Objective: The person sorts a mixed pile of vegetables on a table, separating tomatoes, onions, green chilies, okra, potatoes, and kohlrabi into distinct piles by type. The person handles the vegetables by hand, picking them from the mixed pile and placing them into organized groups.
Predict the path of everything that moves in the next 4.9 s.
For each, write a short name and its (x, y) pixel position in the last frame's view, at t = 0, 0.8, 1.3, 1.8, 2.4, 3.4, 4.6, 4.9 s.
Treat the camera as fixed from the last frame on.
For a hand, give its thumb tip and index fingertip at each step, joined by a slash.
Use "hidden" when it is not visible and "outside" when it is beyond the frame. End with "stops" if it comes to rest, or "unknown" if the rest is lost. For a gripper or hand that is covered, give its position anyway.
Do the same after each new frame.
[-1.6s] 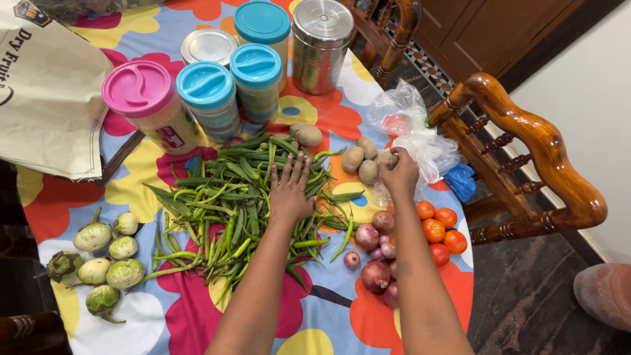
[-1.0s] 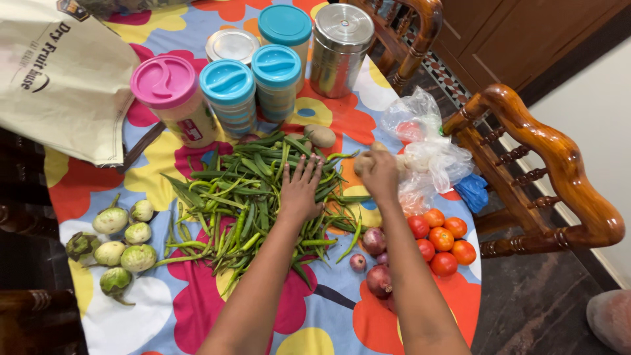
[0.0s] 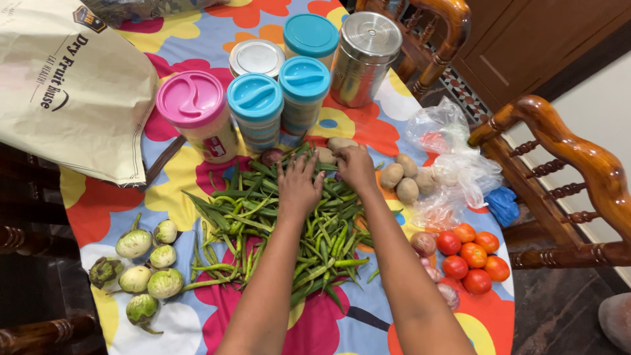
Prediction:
round brown potato: (324, 156) (331, 152) (388, 150) stops
oval brown potato: (341, 144) (341, 144) (341, 144) (341, 144) (362, 140) (422, 154) stops
left hand: (322, 172)/(315, 149) (321, 173)/(314, 150) (348, 171)/(346, 141) (345, 172)/(334, 135) (345, 173)/(332, 135) (341, 171)/(341, 143) (304, 175)/(303, 163) (287, 180)/(282, 172)
right hand: (339, 159)/(334, 153) (332, 168)/(330, 143) (381, 157)/(392, 140) (365, 157)/(373, 140) (357, 152)/(370, 133) (388, 160)/(389, 153) (332, 165)/(328, 157) (324, 168)/(316, 164)

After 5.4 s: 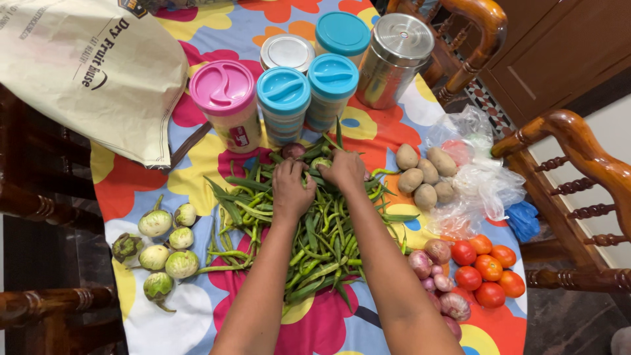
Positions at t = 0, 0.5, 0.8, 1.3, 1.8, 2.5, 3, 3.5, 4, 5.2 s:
round pale green vegetable: (320, 165) (325, 164) (341, 157) (320, 177) (211, 218) (164, 229) (156, 232) (159, 238) stops
red onion: (293, 151) (293, 151) (293, 151) (293, 151) (293, 151) (293, 151) (293, 151) (293, 151) (293, 151) (310, 151)
left hand: (309, 176)/(303, 167) (309, 178)/(302, 167) (309, 178)/(302, 167) (318, 194)/(310, 163) (204, 234)/(194, 209) (170, 249)/(147, 222) (162, 242)/(141, 217) (276, 223)/(272, 200) (295, 200)/(289, 176) (307, 195)/(285, 166)
right hand: (317, 167)/(332, 155) (320, 167)/(345, 155) (346, 154)/(365, 153) (328, 171)/(329, 160) (206, 232)/(213, 197) (180, 241)/(157, 216) (199, 232)/(188, 212) (307, 201)/(307, 195) (318, 193)/(318, 188) (303, 158)/(317, 144)

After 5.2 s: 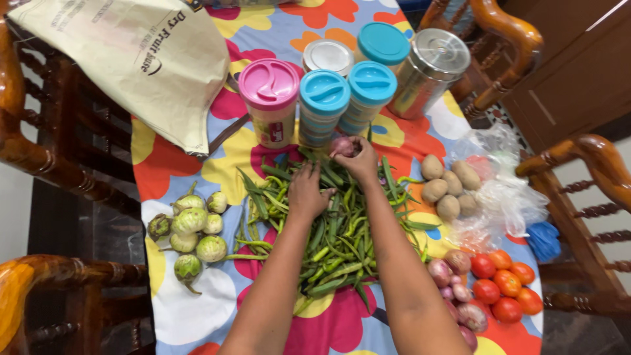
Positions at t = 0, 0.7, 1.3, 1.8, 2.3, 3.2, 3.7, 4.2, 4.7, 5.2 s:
large brown potato: hidden hidden hidden hidden hidden (339, 207) (335, 203) (334, 205) (377, 200) (442, 192)
red onion: (342, 148) (489, 246) (476, 271) (466, 272) (468, 276) (473, 282) stops
left hand: (335, 190)/(316, 160) (444, 256)/(456, 231) (446, 292)/(461, 258) (433, 285)/(447, 256) (403, 256)/(410, 225) (326, 221)/(312, 189) (320, 219)/(314, 192) (318, 215)/(312, 192) (347, 206)/(344, 180) (410, 208)/(419, 184)
right hand: (334, 155)/(348, 142) (480, 252)/(489, 233) (466, 284)/(483, 258) (460, 281)/(475, 256) (445, 256)/(450, 240) (334, 215)/(345, 205) (323, 219)/(343, 202) (324, 217)/(340, 198) (388, 209)/(386, 188) (432, 203)/(452, 187)

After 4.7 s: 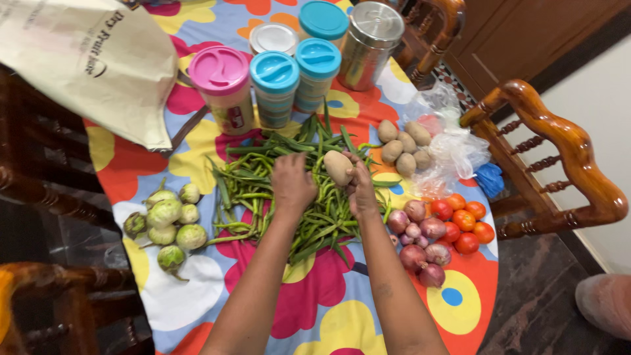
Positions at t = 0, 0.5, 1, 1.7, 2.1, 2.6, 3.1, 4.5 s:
large brown potato: (338, 167) (397, 153) (413, 144) (420, 142) stops
small bunch of okra pods: hidden hidden hidden hidden (381, 173) (391, 177) (413, 190) (409, 306)
left hand: (311, 176)/(304, 153) (370, 169)/(374, 146) (368, 172)/(376, 150) (324, 169)/(329, 158) (313, 200)/(308, 192) (327, 183)/(322, 171) (352, 190)/(345, 179) (334, 251)/(333, 217)
right hand: (349, 173)/(345, 155) (391, 164)/(405, 146) (406, 151)/(422, 132) (387, 187)/(383, 178) (370, 173)/(376, 166) (366, 172)/(375, 170) (385, 169)/(387, 163) (358, 237)/(369, 223)

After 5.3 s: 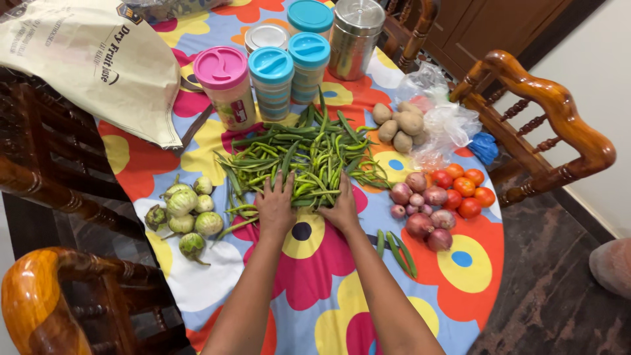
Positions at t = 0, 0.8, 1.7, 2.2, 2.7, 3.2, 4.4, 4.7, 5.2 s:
green okra pod: hidden (307, 182) (332, 176) (380, 212) (382, 224) stops
green okra pod: hidden hidden (314, 204) (314, 204) (314, 203) (313, 203) (367, 205) (381, 213) (381, 213)
left hand: (295, 208)/(291, 170) (286, 196)/(286, 164) (308, 182)/(305, 166) (329, 216)/(326, 207) (319, 210)/(309, 196) (320, 210)/(310, 198) (330, 208)/(331, 196) (281, 197)/(287, 169) (283, 199)/(286, 171)
right hand: (317, 209)/(344, 169) (324, 191)/(348, 155) (334, 190)/(340, 179) (379, 226)/(395, 215) (330, 204)/(329, 198) (375, 183)/(373, 178) (361, 213)/(371, 209) (330, 204)/(331, 200) (304, 194)/(300, 183)

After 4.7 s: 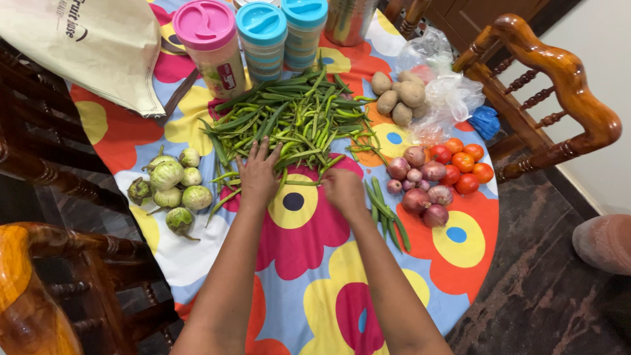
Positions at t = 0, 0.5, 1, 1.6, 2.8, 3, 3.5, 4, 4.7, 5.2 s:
dark green okra pod: hidden hidden hidden hidden hidden hidden (337, 107) (368, 170) (371, 202) hidden
left hand: (273, 173)/(280, 143) (276, 175)/(279, 146) (277, 169)/(279, 145) (265, 171)/(264, 165) (265, 169)/(253, 159) (263, 169)/(253, 162) (250, 139)/(244, 137) (357, 192)/(355, 182) (354, 199)/(347, 186) (255, 153)/(252, 145)
right hand: (325, 181)/(326, 177) (297, 171)/(293, 158) (318, 160)/(323, 152) (324, 185)/(329, 178) (279, 131)/(276, 128) (282, 130)/(275, 123) (324, 114)/(327, 109) (356, 180)/(358, 180) (379, 196)/(387, 190) (304, 163)/(308, 158)

